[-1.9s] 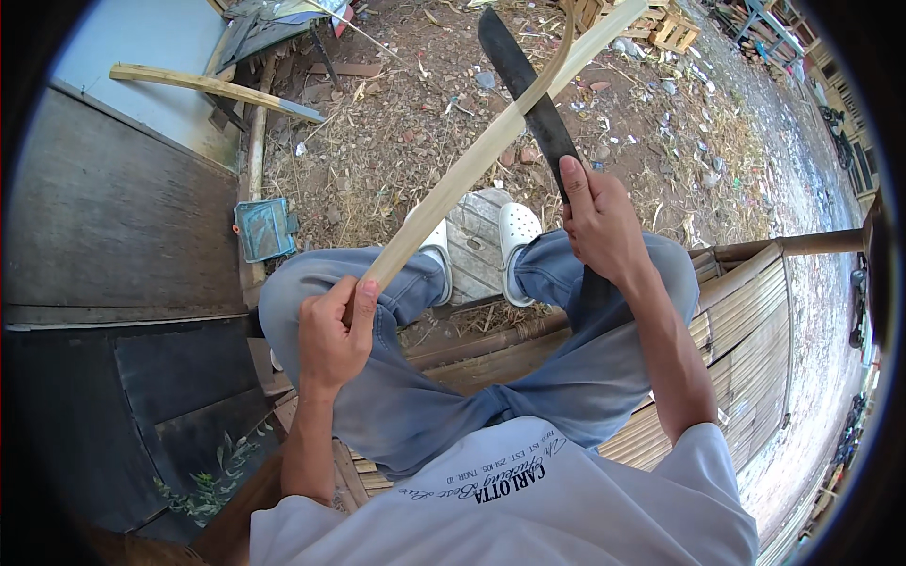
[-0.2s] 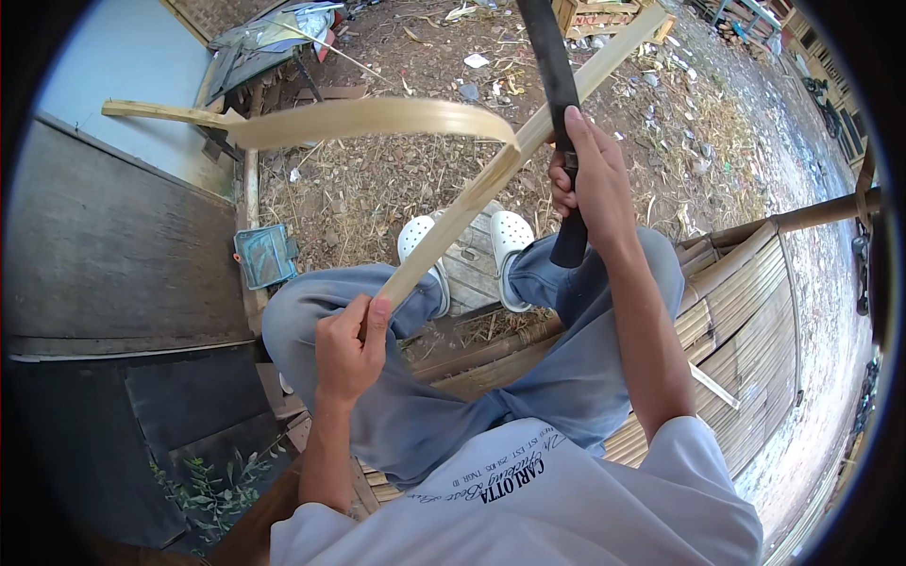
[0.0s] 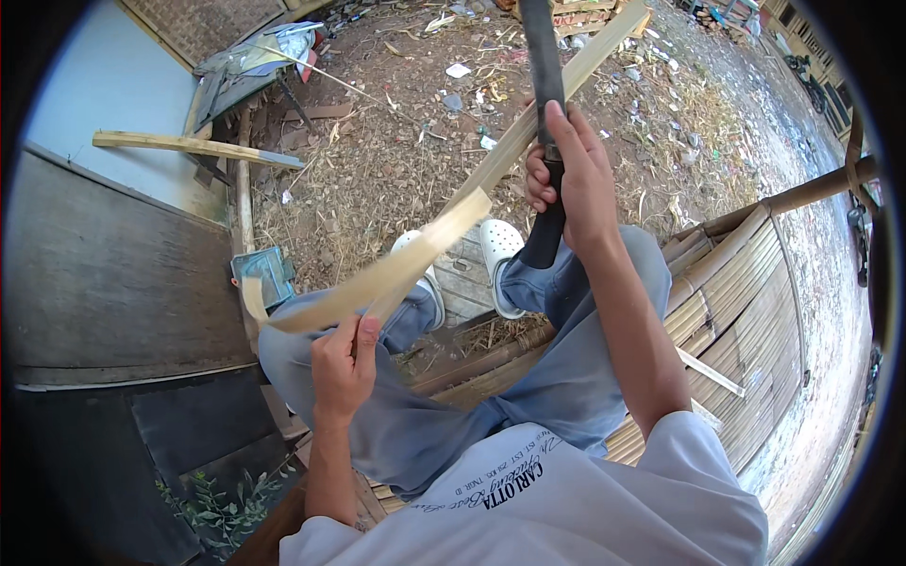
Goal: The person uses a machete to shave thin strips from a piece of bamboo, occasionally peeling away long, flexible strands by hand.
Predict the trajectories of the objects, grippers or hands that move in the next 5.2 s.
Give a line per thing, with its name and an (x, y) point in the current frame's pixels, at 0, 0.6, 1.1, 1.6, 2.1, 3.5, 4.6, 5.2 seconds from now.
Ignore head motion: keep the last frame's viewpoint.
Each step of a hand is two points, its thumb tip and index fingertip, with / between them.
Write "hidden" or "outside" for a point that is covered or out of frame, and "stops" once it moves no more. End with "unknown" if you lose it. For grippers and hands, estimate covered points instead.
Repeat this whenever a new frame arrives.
machete with black handle: (548, 92) (551, 101) (455, 123) (563, 123) (508, 168) (591, 112) (399, 238) (398, 264)
long flat bamboo strip: (488, 170) (456, 168) (406, 177) (254, 239) (389, 215) (351, 246) (402, 265) (421, 271)
left hand: (372, 314)/(365, 334) (380, 309)/(375, 324) (427, 214)/(399, 172) (284, 215)/(273, 209) (318, 273)/(322, 275) (349, 243)/(367, 260) (396, 279)/(416, 296) (407, 291)/(418, 316)
right hand: (553, 102)/(533, 118) (497, 124)/(501, 111) (432, 213)/(434, 197) (539, 140)/(529, 138) (499, 153)/(481, 145) (546, 161)/(555, 109) (475, 238)/(484, 225) (467, 241)/(478, 232)

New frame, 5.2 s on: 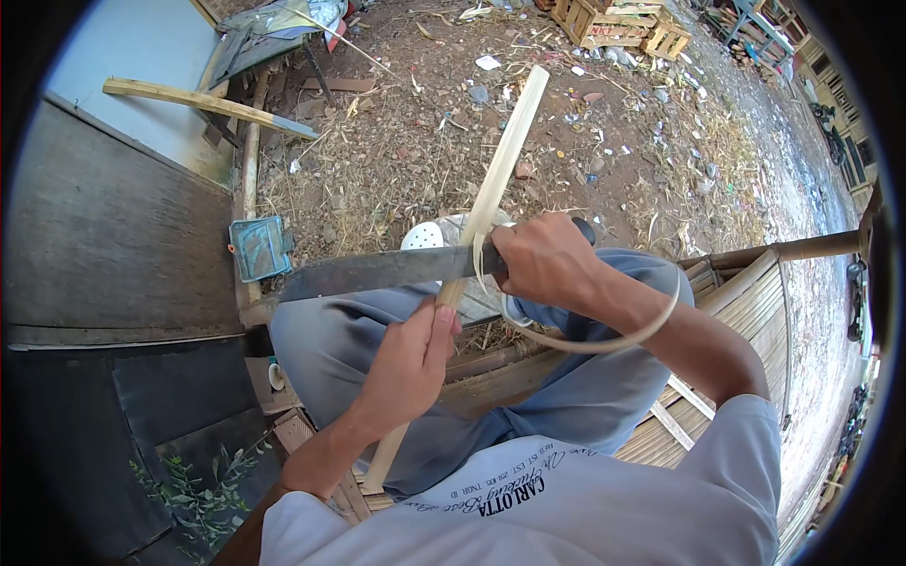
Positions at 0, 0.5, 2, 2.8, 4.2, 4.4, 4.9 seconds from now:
machete with black handle: (425, 265) (420, 234) (596, 78) (393, 264) (405, 242) (415, 191) (447, 160)
long flat bamboo strip: (456, 280) (442, 286) (486, 322) (436, 260) (427, 301) (424, 315) (414, 305)
left hand: (440, 301)/(445, 327) (438, 302)/(443, 331) (436, 408)/(442, 427) (435, 287)/(450, 303) (425, 341)/(429, 350) (422, 366)/(426, 378) (411, 361)/(422, 377)
right hand: (503, 250)/(514, 242) (497, 237)/(504, 230) (593, 120)/(601, 119) (472, 285)/(488, 272) (477, 275)/(485, 267) (492, 226)/(497, 224) (489, 225)/(509, 230)

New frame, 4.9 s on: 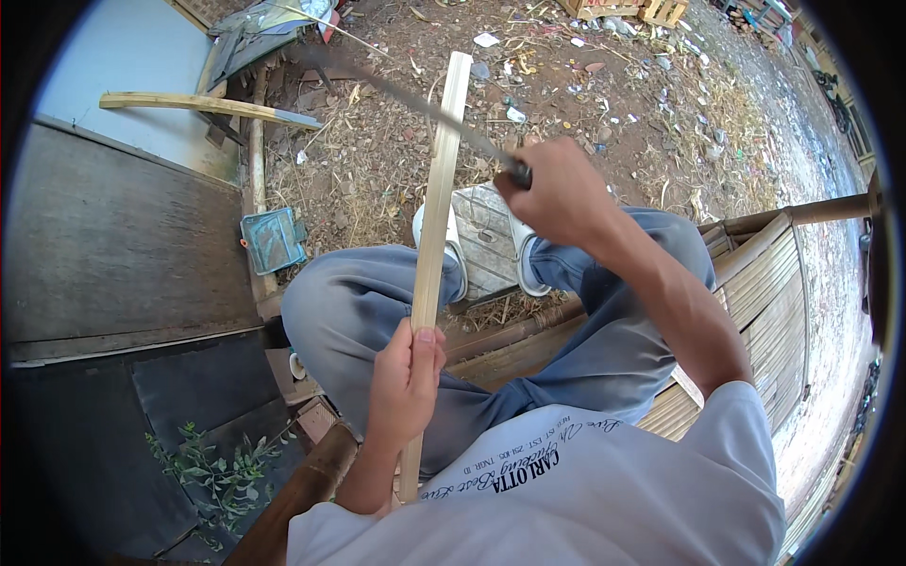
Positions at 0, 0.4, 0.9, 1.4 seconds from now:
machete with black handle: (453, 123) (430, 137) (555, 95) (391, 286)
long flat bamboo strip: (429, 269) (440, 277) (440, 303) (418, 255)
left hand: (428, 326)/(441, 343) (436, 341)/(437, 353) (430, 368)/(444, 384) (423, 303)/(432, 310)
right hand: (500, 184)/(520, 189) (504, 164)/(513, 161) (549, 119)/(560, 127) (473, 282)/(484, 261)

